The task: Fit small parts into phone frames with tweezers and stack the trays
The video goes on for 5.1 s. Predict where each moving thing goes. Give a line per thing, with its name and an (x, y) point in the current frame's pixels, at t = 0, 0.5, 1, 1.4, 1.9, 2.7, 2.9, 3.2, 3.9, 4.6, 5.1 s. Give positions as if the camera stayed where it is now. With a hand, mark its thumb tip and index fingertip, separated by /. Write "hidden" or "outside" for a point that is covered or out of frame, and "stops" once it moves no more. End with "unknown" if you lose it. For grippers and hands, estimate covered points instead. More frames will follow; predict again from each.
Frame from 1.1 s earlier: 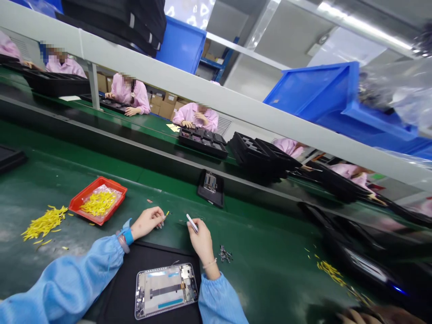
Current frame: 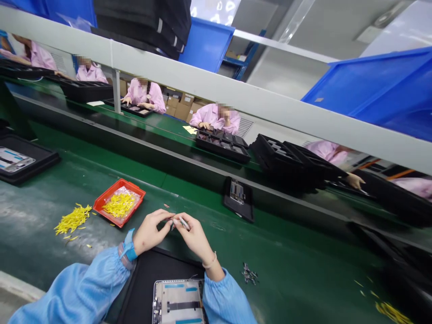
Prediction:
silver tweezers: (184, 222) (179, 227) (182, 225) (176, 235) (176, 233) (169, 244) (171, 246) (166, 248) (145, 187) (215, 225) (234, 274)
small dark flex strip: (171, 222) (171, 223) (174, 223) (169, 223) (170, 223) (164, 225) (162, 224) (164, 225) (120, 186) (171, 240) (193, 273)
left hand: (171, 220)/(177, 218) (170, 224)/(176, 226) (152, 209)/(158, 208) (167, 226)/(172, 227) (123, 193)/(124, 197) (160, 226)/(163, 228) (159, 224)/(161, 227) (161, 227)/(165, 229) (120, 188)/(120, 187) (170, 242)/(168, 237) (192, 282)/(189, 269)
right hand: (173, 220)/(172, 225) (174, 226)/(168, 230) (177, 225)/(172, 227) (172, 228)/(164, 229) (173, 226)/(166, 226) (172, 229)/(163, 226) (171, 228)/(168, 226) (170, 228)/(165, 225) (140, 190)/(140, 194) (212, 218)/(198, 229) (207, 275)/(208, 271)

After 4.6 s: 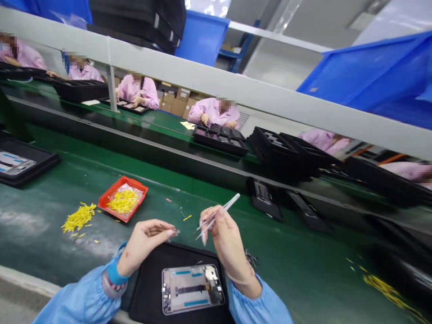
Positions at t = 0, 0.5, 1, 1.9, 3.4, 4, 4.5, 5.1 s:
silver tweezers: (218, 214) (237, 258) (237, 262) (229, 253) (217, 275) (223, 269) (216, 265) (216, 268)
small dark flex strip: (176, 231) (199, 260) (201, 263) (208, 265) (192, 273) (193, 271) (190, 268) (189, 267)
left hand: (175, 233)/(173, 229) (199, 268)/(195, 257) (197, 270)/(199, 264) (180, 322)/(193, 278) (178, 278)/(185, 277) (174, 277)/(186, 277) (181, 272)/(183, 276) (179, 267)/(180, 274)
right hand: (215, 208)/(202, 219) (212, 261)/(213, 257) (210, 262)/(210, 264) (215, 260)/(216, 259) (201, 273)/(204, 275) (208, 268)/(210, 267) (199, 266)/(204, 267) (198, 267)/(203, 268)

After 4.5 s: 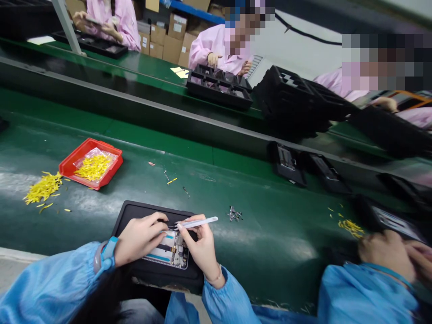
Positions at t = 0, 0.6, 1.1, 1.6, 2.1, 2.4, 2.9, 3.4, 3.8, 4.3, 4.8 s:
silver tweezers: (197, 222) (197, 225) (193, 228) (194, 229) (194, 227) (195, 230) (195, 233) (198, 235) (199, 235) (197, 237) (199, 240)
left hand: (162, 229)/(166, 232) (161, 225)/(163, 231) (162, 224)/(163, 231) (159, 233)/(165, 233) (159, 239)/(165, 235) (157, 237)/(164, 234) (156, 239)/(163, 236) (159, 233)/(163, 234) stops
right hand: (179, 225)/(186, 224) (178, 225)/(185, 226) (175, 228)/(176, 228) (176, 227)/(174, 228) (176, 228)/(176, 228) (177, 228)/(176, 228) (176, 231)/(175, 232) (179, 232)/(178, 234) (179, 233)/(178, 236) (180, 233)/(176, 236) (183, 233)/(183, 234)

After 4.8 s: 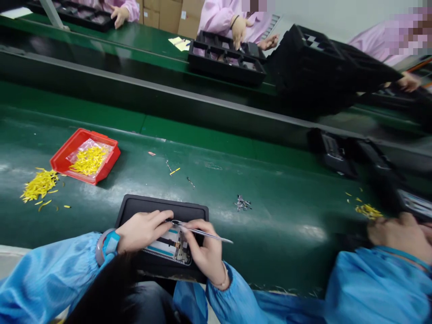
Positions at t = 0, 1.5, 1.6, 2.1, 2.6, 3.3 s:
silver tweezers: (205, 233) (197, 235) (196, 234) (193, 231) (204, 232) (221, 237)
left hand: (163, 225)/(169, 224) (165, 225)/(166, 226) (164, 226)/(166, 226) (159, 224)/(165, 225) (167, 221)/(170, 221) (152, 222)/(170, 219)
right hand: (188, 226)/(188, 227) (185, 231)/(181, 232) (184, 230)/(180, 232) (183, 228)/(178, 231) (192, 228)/(191, 226) (214, 235)/(213, 235)

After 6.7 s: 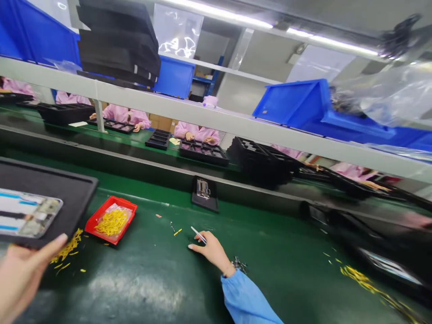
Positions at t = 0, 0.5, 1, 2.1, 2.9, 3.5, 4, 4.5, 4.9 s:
silver tweezers: (199, 235) (219, 237) (214, 249) (149, 262) (141, 210) (137, 226) (150, 233) (157, 235) (181, 229)
small dark flex strip: hidden (208, 240) (190, 255) (139, 243) (117, 239) (119, 237) (135, 243) (144, 243) (163, 239)
right hand: (192, 245)/(196, 241) (205, 236)/(207, 241) (194, 250)/(196, 253) (143, 247)/(138, 240) (134, 213)/(130, 215) (119, 238)/(121, 239) (136, 243)/(136, 246) (145, 242)/(146, 246) (165, 236)/(166, 240)

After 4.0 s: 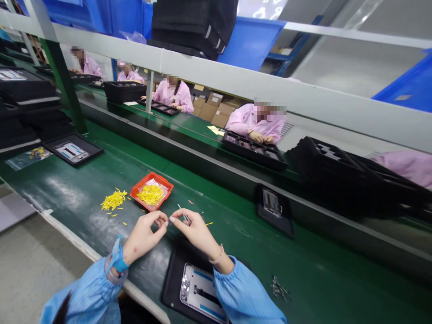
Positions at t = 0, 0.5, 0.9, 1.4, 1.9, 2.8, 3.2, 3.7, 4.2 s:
silver tweezers: (184, 214) (191, 219) (220, 222) (229, 246) (236, 274) (252, 288) (242, 283) (237, 286) (237, 287)
small dark flex strip: (169, 219) (177, 222) (198, 225) (207, 241) (203, 244) (199, 276) (202, 276) (206, 278) (207, 278)
left hand: (165, 223)/(169, 226) (160, 217)/(166, 213) (155, 191)/(156, 193) (203, 243)/(202, 240) (200, 241)/(194, 242) (194, 275)/(196, 281) stops
right hand: (170, 219)/(169, 222) (179, 221)/(178, 224) (201, 223)/(199, 227) (217, 241)/(212, 245) (221, 271)/(220, 268) (250, 282)/(232, 286) (227, 280)/(231, 280) (222, 283)/(231, 280) (222, 284)/(232, 286)

